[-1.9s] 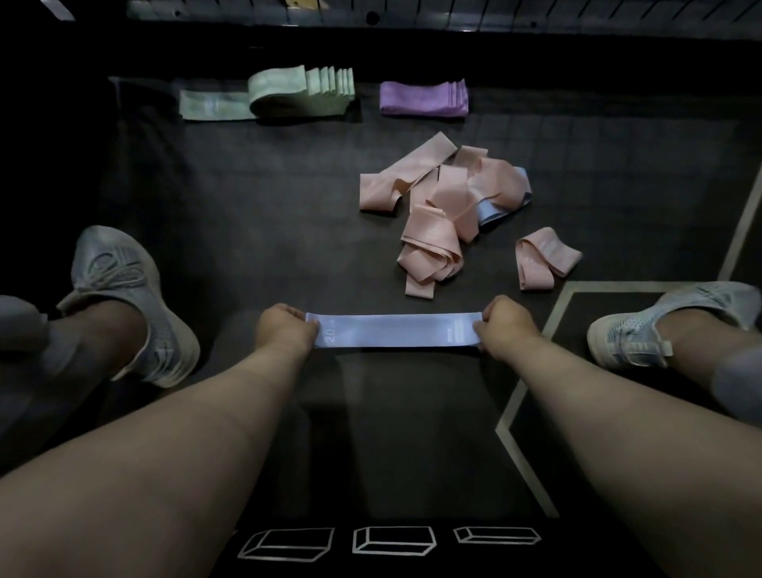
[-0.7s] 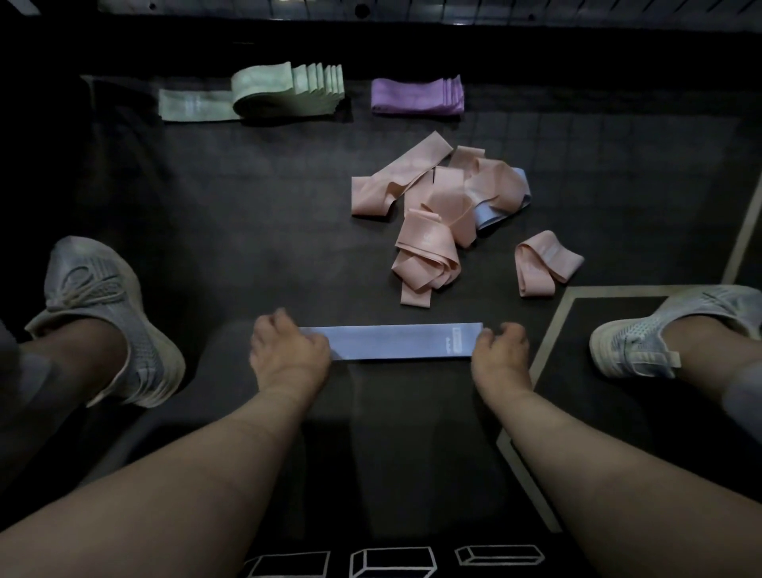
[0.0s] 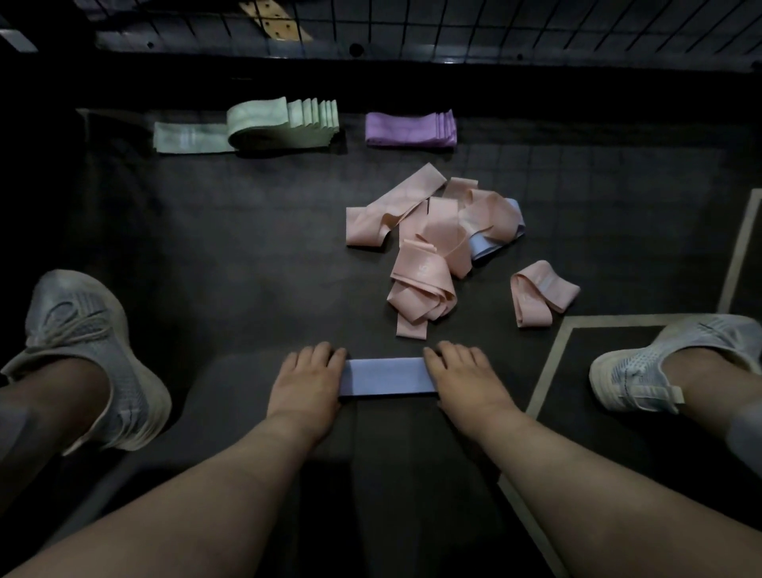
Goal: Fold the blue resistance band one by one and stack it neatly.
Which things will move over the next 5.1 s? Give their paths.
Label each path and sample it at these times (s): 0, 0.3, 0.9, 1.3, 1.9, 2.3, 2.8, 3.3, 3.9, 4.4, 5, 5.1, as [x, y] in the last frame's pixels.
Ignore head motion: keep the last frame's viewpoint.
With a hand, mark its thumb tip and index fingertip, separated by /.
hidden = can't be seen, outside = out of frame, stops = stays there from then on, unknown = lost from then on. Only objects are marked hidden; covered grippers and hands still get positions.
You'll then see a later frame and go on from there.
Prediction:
blue resistance band: [487, 242] [487, 242] [481, 242] [514, 198] [596, 22] hidden hidden hidden hidden hidden hidden hidden
left hand: [342, 390]/[343, 343] [348, 391]/[344, 348] [476, 216]/[482, 215] [510, 219]/[501, 194] [569, 65]/[539, 72] unknown
right hand: [443, 393]/[425, 338] [428, 386]/[424, 339] [473, 233]/[474, 240] [526, 189]/[519, 187] outside unknown

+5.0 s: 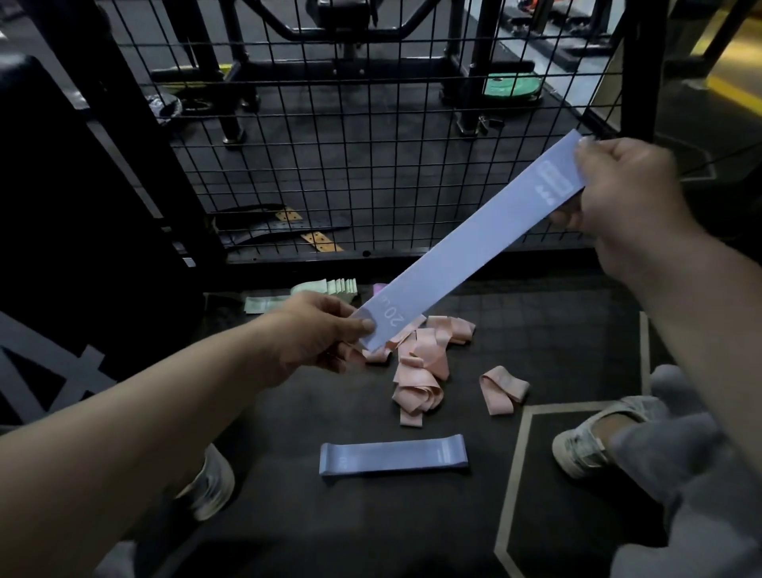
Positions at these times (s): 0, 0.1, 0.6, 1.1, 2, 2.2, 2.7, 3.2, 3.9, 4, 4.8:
blue resistance band: [474, 242] [474, 245] [420, 286] [414, 330] [407, 398] [399, 409] [395, 449] [394, 454] stops
left hand: [375, 329]/[367, 329] [370, 319]/[361, 321] [315, 300]/[314, 298] [308, 317]/[301, 314] [313, 401]/[302, 395] [320, 406]/[312, 400] [330, 452]/[325, 449] [327, 456]/[321, 452] [345, 466]/[349, 444] [343, 463]/[349, 445] [327, 456]/[315, 466]
right hand: [585, 136]/[568, 153] [588, 138]/[572, 156] [518, 223]/[519, 241] [522, 316]/[518, 309] [510, 398]/[512, 396] [480, 408]/[485, 407] [462, 443]/[468, 440] [462, 444]/[466, 439] [451, 467]/[439, 432] [451, 464]/[439, 434] [457, 446]/[472, 452]

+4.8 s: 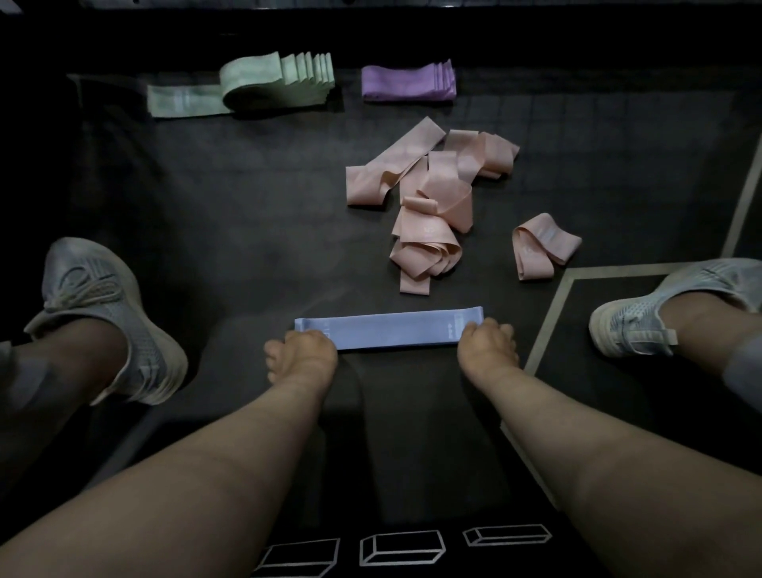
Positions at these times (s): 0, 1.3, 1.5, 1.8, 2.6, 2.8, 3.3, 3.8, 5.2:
stack of blue resistance bands: [389, 331] [392, 331] [391, 332] [392, 331] [370, 303] [362, 297] [389, 409] [383, 444] outside
left hand: [303, 335]/[289, 341] [308, 334]/[303, 332] [317, 338]/[307, 334] [324, 335]/[307, 333] [338, 282]/[315, 275] [336, 266]/[310, 272] [412, 337]/[367, 353] [431, 342]/[418, 335] [398, 439]/[417, 281]
right hand: [474, 322]/[489, 325] [463, 322]/[483, 324] [462, 323]/[477, 325] [466, 319]/[476, 323] [428, 269]/[433, 260] [423, 236]/[425, 249] [410, 334]/[436, 321] [419, 342]/[455, 413] [491, 494]/[488, 406]

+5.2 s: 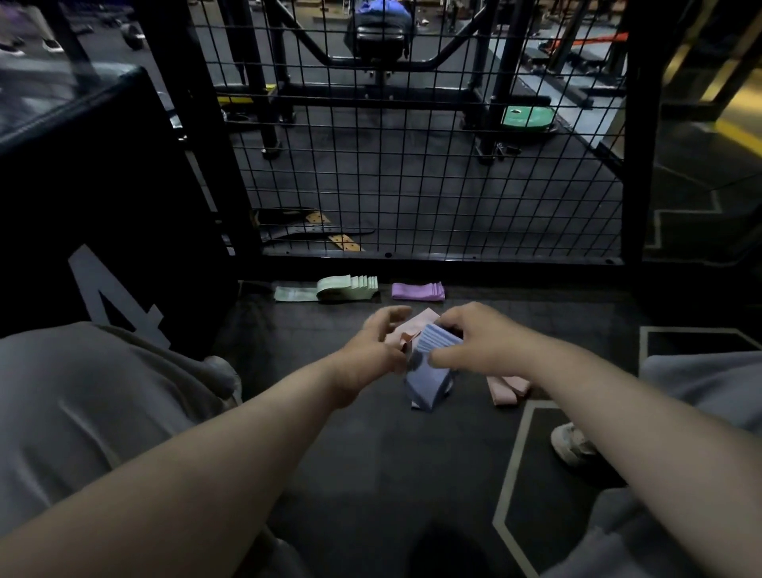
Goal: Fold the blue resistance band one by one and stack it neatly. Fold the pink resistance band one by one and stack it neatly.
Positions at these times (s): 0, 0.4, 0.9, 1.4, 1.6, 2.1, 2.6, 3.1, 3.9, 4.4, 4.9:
stack of blue resistance bands: [430, 366] [440, 332] [419, 291] [375, 303] [358, 307] [343, 294] [342, 299] [343, 297] [338, 303] stops
pink resistance band: [413, 324] [413, 324] [413, 324] [413, 324] [413, 324] [413, 324] [413, 324] [413, 324] [402, 337] [410, 305] [415, 293]
left hand: [408, 364]/[414, 323] [425, 357]/[426, 335] [382, 319]/[366, 276] [356, 314]/[358, 323] [336, 321]/[338, 326] [328, 302]/[324, 312] [326, 303]/[314, 312] [329, 303]/[311, 307] [383, 343]/[378, 335] [407, 312]/[402, 305] [354, 283]/[346, 287]
right hand: [431, 360]/[433, 349] [468, 288]/[464, 297] [449, 265]/[437, 270] [398, 324]/[401, 325] [377, 331]/[379, 333] [354, 308]/[357, 315] [358, 312]/[373, 315] [348, 304]/[368, 313] [412, 330]/[412, 331] [395, 283]/[409, 290] [445, 311]/[437, 298]

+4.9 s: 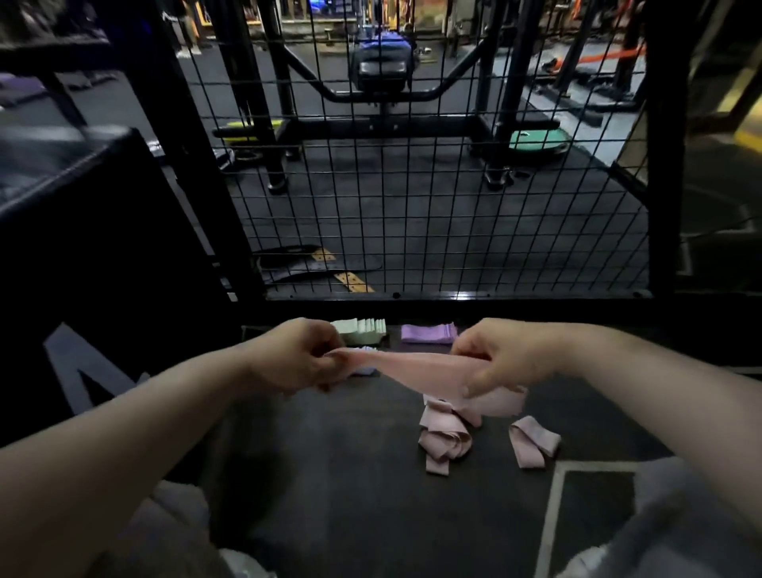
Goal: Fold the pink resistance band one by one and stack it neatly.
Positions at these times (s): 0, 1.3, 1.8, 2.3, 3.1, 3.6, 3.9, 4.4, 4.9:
pink resistance band: [423, 373] [422, 365] [403, 457] [411, 507] [416, 513] stops
pink resistance band: [444, 422] [444, 422] [444, 422] [444, 422] [437, 422] [461, 382] [457, 336] [448, 345] [442, 352]
left hand: [352, 361]/[343, 365] [319, 356]/[317, 357] [320, 451]/[323, 442] [339, 502]/[341, 502] [394, 437]/[395, 435] [427, 407]/[429, 402] [430, 377]/[431, 343] [404, 412]/[400, 397] [342, 367]/[336, 372]
right hand: [458, 394]/[448, 375] [514, 350]/[515, 351] [486, 464]/[484, 467] [481, 505]/[481, 504] [450, 438]/[444, 430] [466, 366]/[462, 373] [465, 328]/[461, 322] [498, 306]/[487, 287] [543, 323]/[540, 326]

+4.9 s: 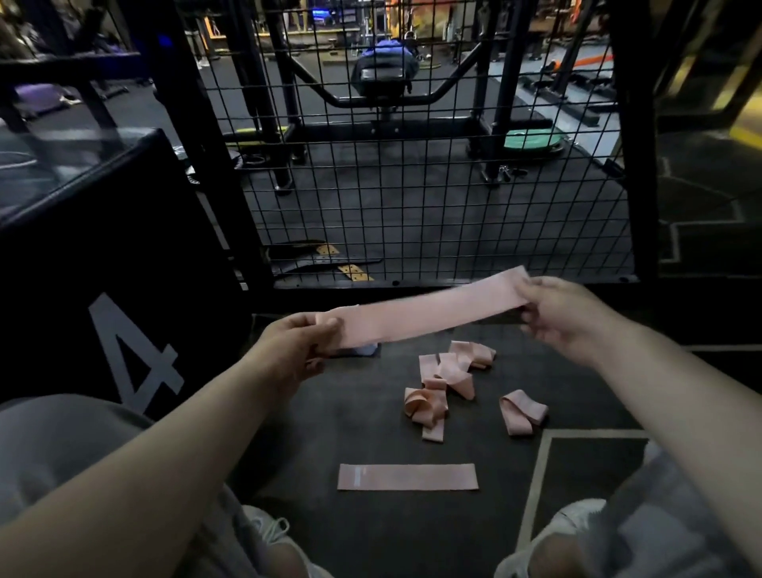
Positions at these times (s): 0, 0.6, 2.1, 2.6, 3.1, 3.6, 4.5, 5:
pink resistance band: [426, 312] [406, 318] [411, 448] [405, 473] [409, 476] [409, 458] [415, 447] [415, 447]
pink resistance band: [424, 405] [424, 405] [424, 405] [424, 405] [424, 405] [424, 405] [431, 346] [415, 263]
left hand: [340, 322]/[335, 326] [304, 312]/[310, 316] [336, 457]/[341, 452] [338, 487]/[340, 486] [338, 477]/[335, 481] [345, 458]/[343, 465] [391, 391]/[394, 392] [400, 254]/[415, 283]
right hand: [512, 284]/[510, 287] [498, 308]/[489, 311] [483, 446]/[485, 442] [470, 477]/[469, 471] [474, 477]/[479, 473] [474, 453]/[477, 455] [435, 337]/[439, 331] [419, 255]/[423, 244]

